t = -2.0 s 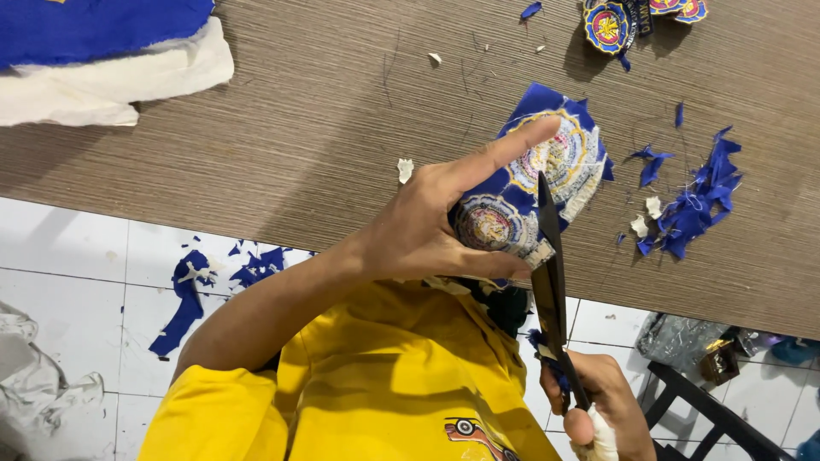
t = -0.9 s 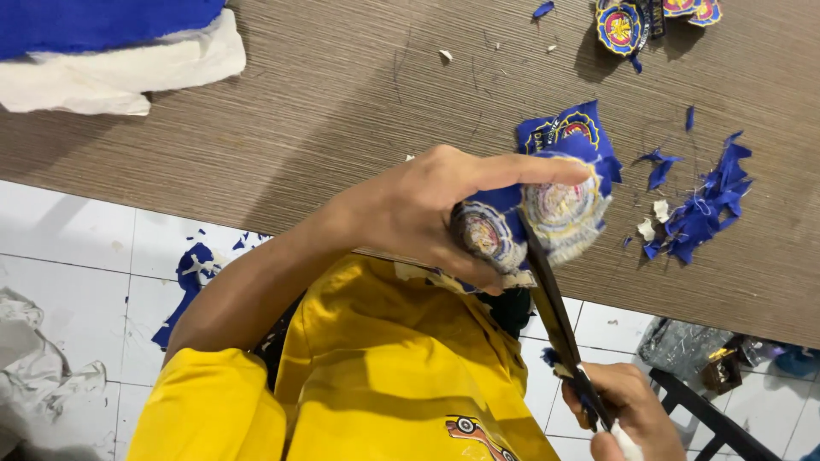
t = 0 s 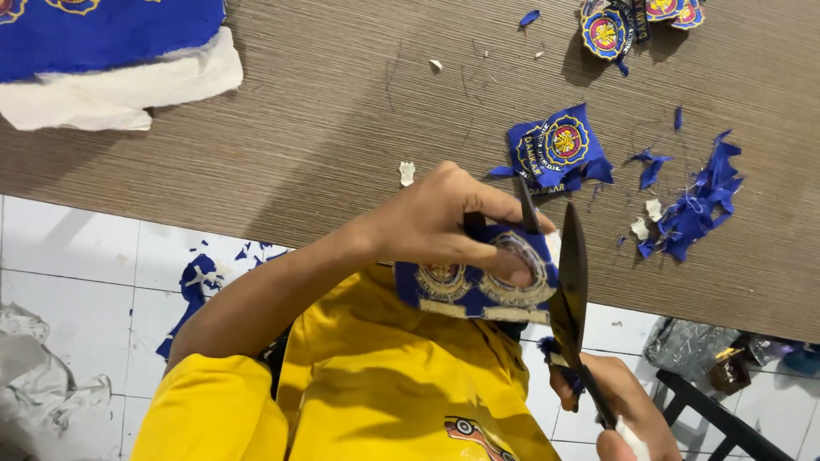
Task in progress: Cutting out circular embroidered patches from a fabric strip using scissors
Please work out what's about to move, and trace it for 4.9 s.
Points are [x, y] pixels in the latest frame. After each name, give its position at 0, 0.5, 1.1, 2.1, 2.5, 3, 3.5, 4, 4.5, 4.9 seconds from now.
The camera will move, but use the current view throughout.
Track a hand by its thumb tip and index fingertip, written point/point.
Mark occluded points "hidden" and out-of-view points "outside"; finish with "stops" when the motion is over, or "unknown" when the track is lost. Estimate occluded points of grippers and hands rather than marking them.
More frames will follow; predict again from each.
large black scissors: [569, 333] [582, 292] [571, 279] [573, 345] [576, 347] [560, 354] [542, 351] [583, 318] [609, 290] [645, 259]
blue embroidered fabric strip: [484, 275] [492, 186] [482, 155] [483, 154] [485, 152] [488, 164] [483, 179] [482, 153] [499, 149] [504, 168]
left hand: [523, 281]/[550, 235] [503, 211]/[509, 141] [484, 165]/[480, 138] [490, 210]/[484, 145] [486, 212]/[483, 149] [502, 241]/[498, 166] [501, 243]/[505, 197] [480, 220]/[488, 174] [496, 184]/[507, 154] [501, 197]/[511, 183]
right hand: [609, 423]/[560, 377] [604, 386]/[575, 382] [576, 363]/[558, 363] [640, 430]/[585, 436] [654, 435]/[586, 438] [690, 436]/[586, 441] [656, 412]/[557, 426] [666, 413]/[577, 411] [615, 398]/[572, 351] [609, 313]/[671, 331]

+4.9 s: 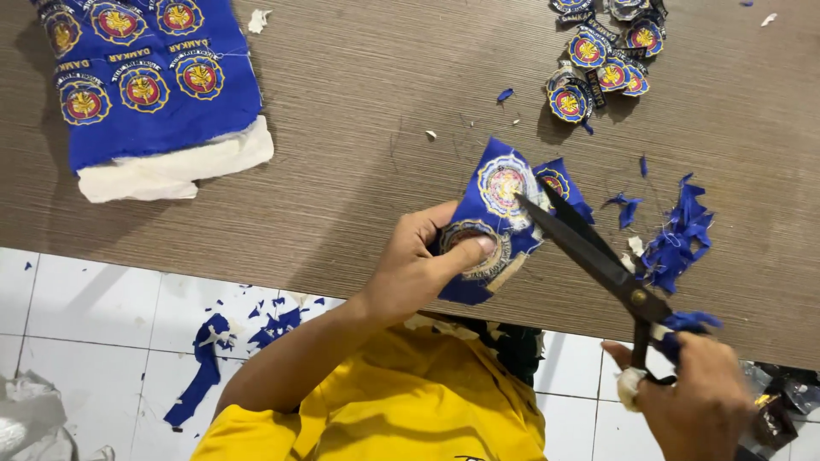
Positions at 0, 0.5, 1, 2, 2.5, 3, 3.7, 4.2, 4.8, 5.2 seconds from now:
large black scissors: [633, 293] [652, 304] [621, 298] [633, 288] [637, 302] [572, 336] [553, 319] [552, 319] [556, 341] [549, 332]
blue embroidered fabric strip: [491, 218] [490, 217] [492, 220] [495, 228] [453, 202] [464, 183] [433, 196] [438, 202] [464, 202] [467, 209]
left hand: [489, 241]/[498, 230] [483, 236]/[496, 214] [475, 252]/[489, 235] [476, 257]/[495, 227] [481, 226]/[462, 199] [478, 236]/[466, 208] [472, 229]/[469, 198] [481, 230]/[478, 210] [485, 241]/[469, 183] [491, 249]/[472, 162]
right hand: [608, 346]/[668, 360] [632, 334]/[714, 366] [616, 339]/[690, 361] [655, 341]/[655, 349] [629, 365]/[623, 364] [631, 422]/[563, 397] [575, 397]/[568, 385] [567, 398]/[568, 382] [611, 427]/[549, 373] [605, 418]/[561, 396]

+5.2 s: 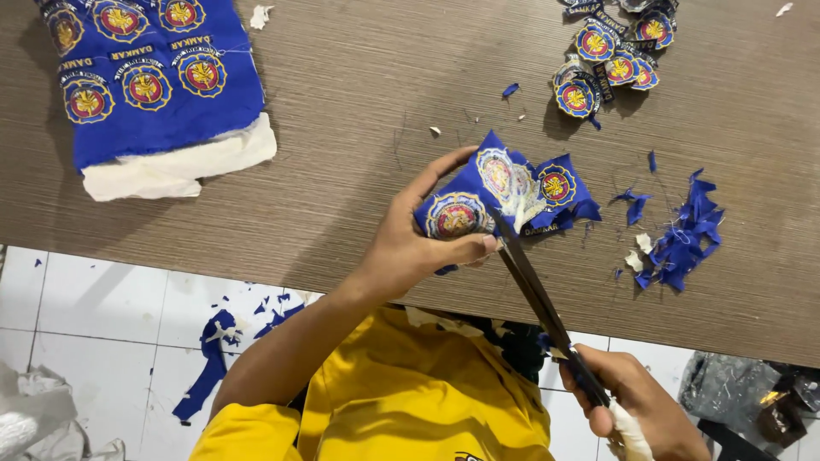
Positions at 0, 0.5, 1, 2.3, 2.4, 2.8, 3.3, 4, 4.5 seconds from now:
large black scissors: [555, 328] [552, 320] [550, 318] [553, 320] [554, 320] [557, 321] [560, 319] [546, 314] [546, 310]
blue embroidered fabric strip: [471, 202] [460, 211] [457, 212] [461, 226] [461, 226] [464, 226] [473, 229] [496, 225] [508, 229]
left hand: [496, 244]/[476, 155] [492, 244]/[469, 161] [489, 244]/[466, 164] [498, 255]/[476, 162] [500, 255]/[477, 162] [501, 256]/[479, 158] [490, 234]/[456, 180] [504, 250]/[455, 193] [506, 256]/[451, 204]
right hand: [612, 415]/[566, 392] [617, 414]/[579, 397] [603, 409]/[581, 395] [604, 411]/[580, 395] [607, 412]/[580, 396] [604, 413]/[589, 396] [598, 410]/[598, 395] [597, 412]/[538, 382] [585, 411]/[539, 383]

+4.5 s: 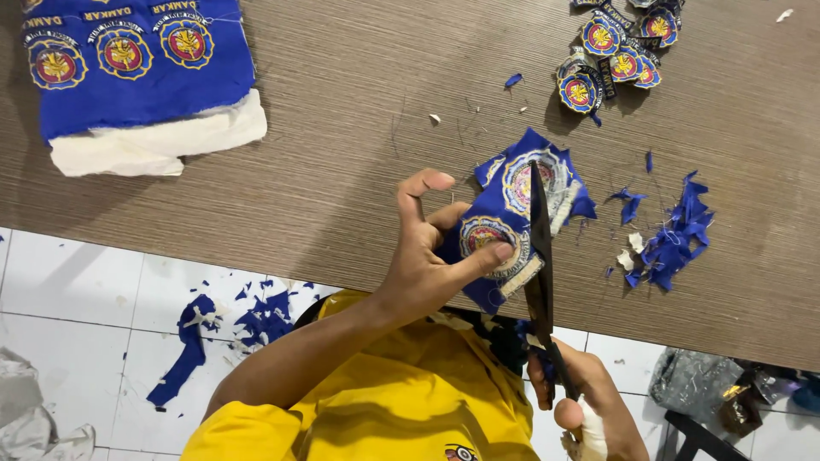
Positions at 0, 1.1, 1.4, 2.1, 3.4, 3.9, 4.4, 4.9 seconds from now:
large black scissors: [542, 307] [556, 319] [553, 319] [552, 319] [550, 332] [570, 290] [560, 288] [691, 225]
blue embroidered fabric strip: [510, 224] [488, 256] [482, 253] [497, 258] [484, 274] [478, 189] [490, 190] [523, 241]
blue fabric piece with one patch: hidden hidden hidden hidden [561, 282] [532, 184] stops
left hand: [506, 252]/[451, 195] [501, 255]/[462, 162] [498, 255]/[473, 167] [513, 262]/[487, 173] [512, 288]/[525, 249] [490, 190]/[483, 154] [502, 199]/[472, 164] [530, 238]/[532, 222]
right hand: [581, 411]/[530, 380] [582, 411]/[568, 395] [554, 400]/[572, 396] [603, 428]/[551, 398] [592, 427]/[548, 393] [579, 374]/[562, 373] [538, 369]/[547, 351] [592, 267]/[590, 280]

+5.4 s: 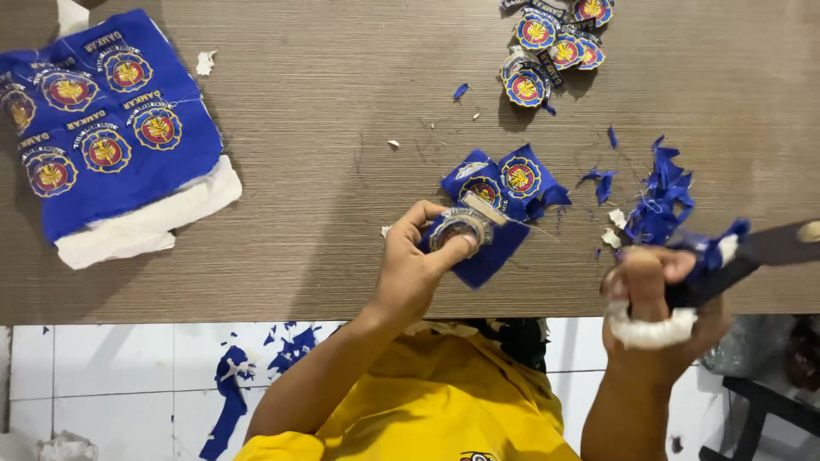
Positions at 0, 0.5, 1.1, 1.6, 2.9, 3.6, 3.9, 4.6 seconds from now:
large black scissors: [775, 246] [543, 330] [552, 314] [581, 317] [567, 315] [587, 310] [618, 288] [579, 303]
blue embroidered fabric strip: [471, 238] [458, 226] [473, 244] [478, 243] [461, 251] [469, 253] [476, 234] [480, 181]
left hand: [473, 239]/[456, 229] [473, 211]/[471, 215] [484, 213]/[487, 218] [487, 217]/[483, 231] [484, 227]/[473, 221] [495, 233]/[486, 224] [487, 238]/[465, 193] [485, 172]/[468, 151]
right hand: [672, 269]/[665, 277] [537, 402]/[555, 402] [534, 378]/[568, 386] [557, 377]/[578, 380] [538, 379]/[587, 388] [557, 355]/[619, 389] [583, 354]/[605, 365] [588, 366]/[544, 359]

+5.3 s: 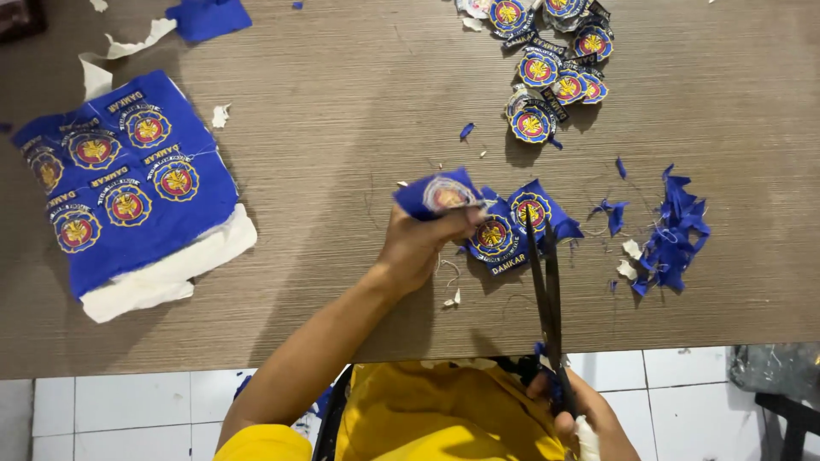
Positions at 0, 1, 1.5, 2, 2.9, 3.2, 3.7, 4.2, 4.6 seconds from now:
large black scissors: [551, 333] [537, 342] [531, 329] [531, 324] [530, 320] [532, 336] [556, 337] [556, 356] [551, 355]
blue embroidered fabric strip: [442, 197] [530, 219] [507, 221] [508, 224] [511, 226] [506, 221] [512, 224] [512, 226] [521, 234]
left hand: [476, 219]/[455, 198] [494, 239]/[492, 217] [501, 251]/[486, 227] [502, 254]/[477, 224] [498, 254]/[482, 220] [498, 249]/[494, 225] [497, 253]/[499, 229] [498, 250]/[497, 244] [500, 259]/[489, 234]
right hand: [562, 407]/[530, 393] [559, 413]/[533, 411] [543, 410]/[526, 400] [540, 400]/[530, 401] [530, 391]/[537, 410] [554, 420]/[530, 416] [548, 415]/[561, 426] [584, 435]/[558, 429] [571, 435]/[564, 433]

